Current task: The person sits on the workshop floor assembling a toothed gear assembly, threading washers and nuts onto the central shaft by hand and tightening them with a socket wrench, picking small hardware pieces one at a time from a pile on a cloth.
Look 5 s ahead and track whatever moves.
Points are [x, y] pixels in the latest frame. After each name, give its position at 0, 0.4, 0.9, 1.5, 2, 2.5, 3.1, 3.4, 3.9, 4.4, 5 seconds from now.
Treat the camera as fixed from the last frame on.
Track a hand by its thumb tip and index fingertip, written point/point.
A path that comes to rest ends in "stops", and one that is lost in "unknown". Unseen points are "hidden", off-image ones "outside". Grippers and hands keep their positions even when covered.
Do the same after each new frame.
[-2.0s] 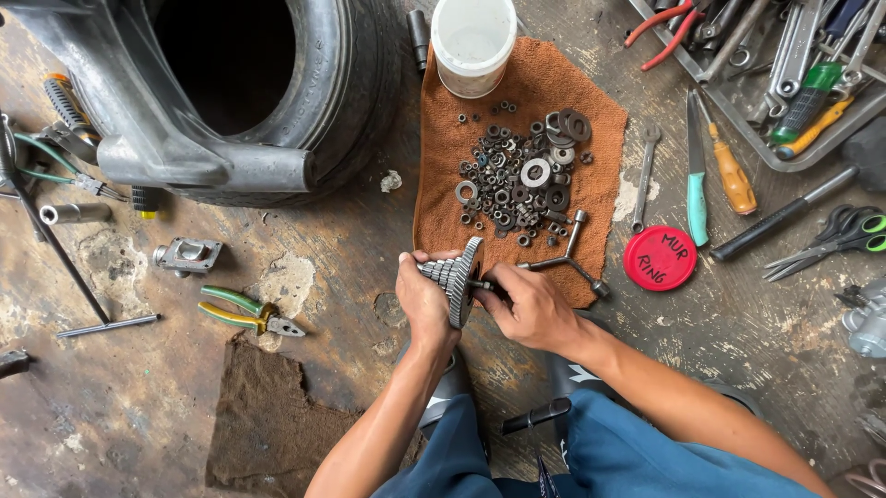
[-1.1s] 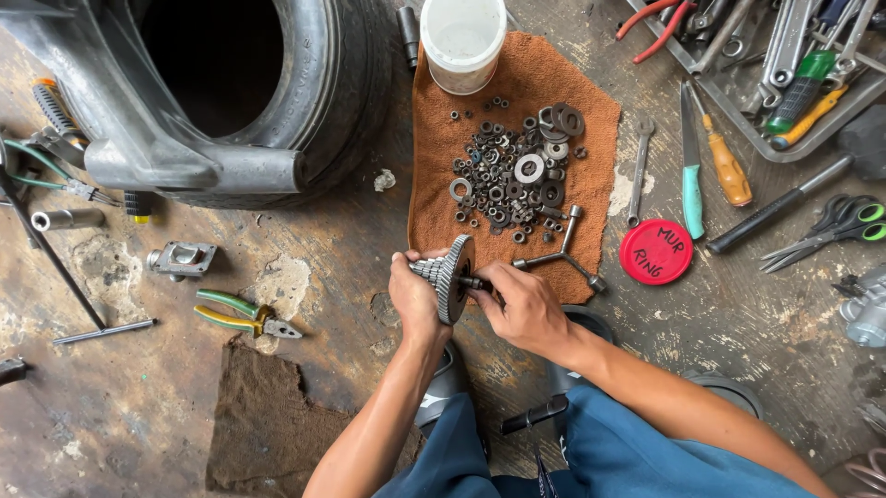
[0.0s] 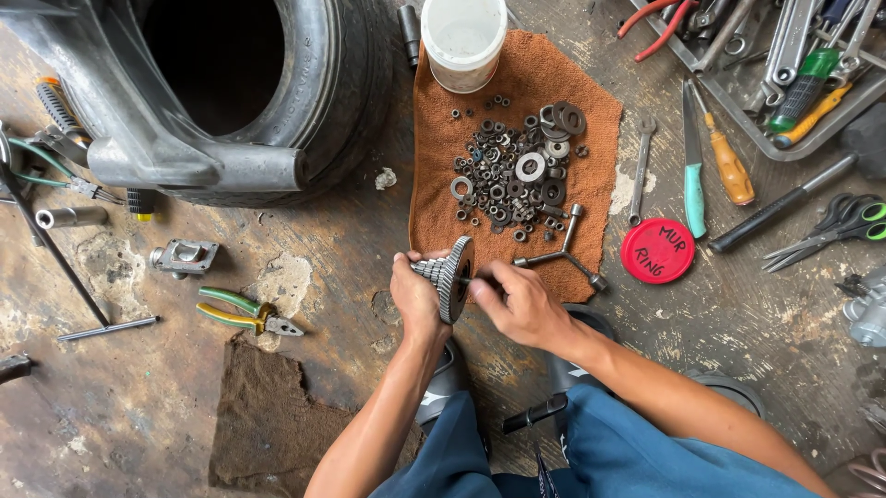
large silver flat washer: [530, 166] [530, 166] [530, 166] [530, 166] [539, 155] [557, 155] [559, 149] [560, 147] [571, 146] stops
right hand: [478, 285]/[477, 287] [477, 290]/[477, 279] [480, 286]/[479, 283] [481, 289]/[481, 284] [538, 173]/[537, 166] [553, 168]/[559, 161] [512, 194]/[516, 175] [527, 178]/[533, 173] [511, 200]/[522, 191] [521, 194]/[515, 173] [498, 204]/[502, 173]

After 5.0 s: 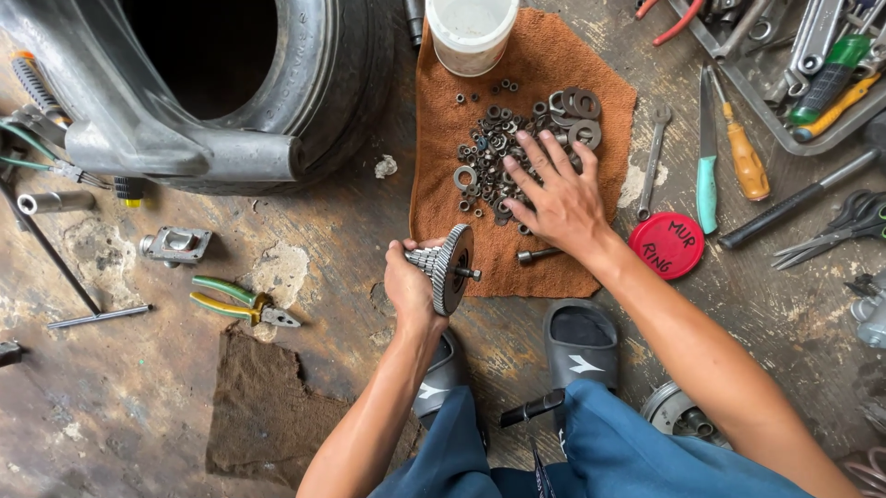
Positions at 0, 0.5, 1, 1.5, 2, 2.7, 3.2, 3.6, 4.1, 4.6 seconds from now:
large silver flat washer: [584, 134] [584, 134] [584, 134] [584, 134] [584, 134] [584, 134] [567, 147] [554, 157] [540, 167] [508, 199]
right hand: [504, 197]/[508, 164] [508, 194]/[514, 162] [513, 207]/[517, 167] [500, 239]/[493, 205] [501, 228]/[514, 185] [500, 209]/[517, 170] [548, 158]/[568, 111] [564, 150]/[586, 115] [534, 187]/[535, 165] [512, 219]/[509, 186]

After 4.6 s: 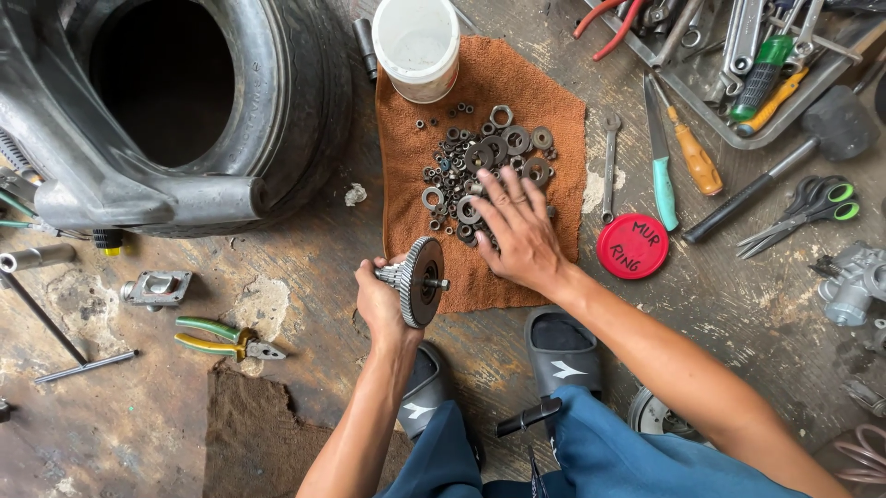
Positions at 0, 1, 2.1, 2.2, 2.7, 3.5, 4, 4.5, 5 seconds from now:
left hand: [363, 260]/[379, 263] [365, 260]/[383, 263] [357, 258]/[375, 261] [358, 257]/[375, 259] [352, 262]/[366, 265] [346, 261]/[362, 261] [349, 259]/[365, 262] [350, 258]/[371, 259] [356, 257]/[374, 260]
right hand: [478, 227]/[473, 196] [555, 157]/[557, 147] [498, 184]/[507, 161] [506, 176]/[511, 155] [540, 172]/[530, 163] [498, 190]/[504, 174] [508, 218]/[510, 208] [510, 243]/[506, 232] [510, 259]/[515, 250]

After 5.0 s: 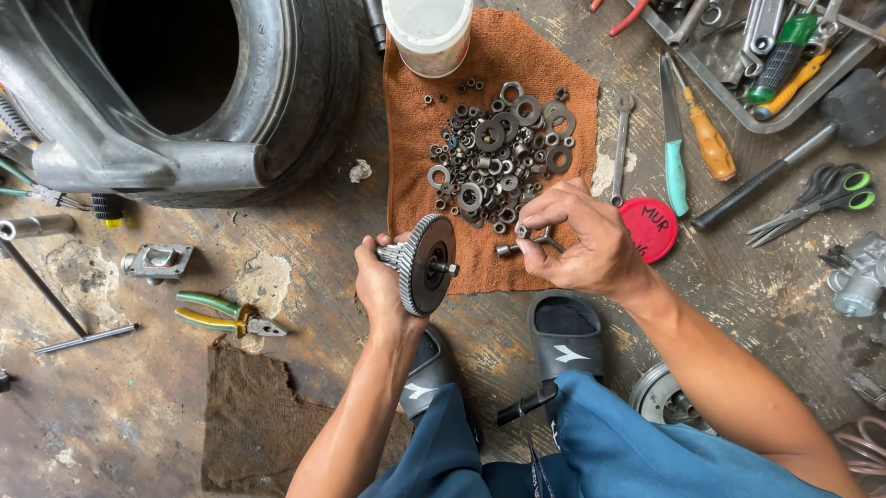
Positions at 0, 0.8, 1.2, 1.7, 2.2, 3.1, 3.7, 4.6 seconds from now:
toothed steel gear with shaft: [422, 264] [434, 269] [441, 270] [447, 272] [451, 273] [443, 265] [439, 263] [423, 250]
small steel nut: [523, 231] [515, 243] [516, 248] [513, 258] [519, 279] [484, 273] [478, 269] [460, 257]
left hand: [363, 237]/[382, 240] [378, 238]/[395, 241] [385, 239]/[403, 244] [393, 238]/[410, 243] [393, 241]/[410, 245] [376, 238]/[399, 240] [377, 239]/[398, 242] [362, 229]/[381, 230]
right hand: [522, 240]/[527, 231] [512, 247]/[516, 235] [517, 255]/[513, 240] [514, 268]/[510, 252] [527, 295]/[524, 267] [500, 266]/[491, 292] [478, 273]/[478, 266] [453, 270]/[461, 247]

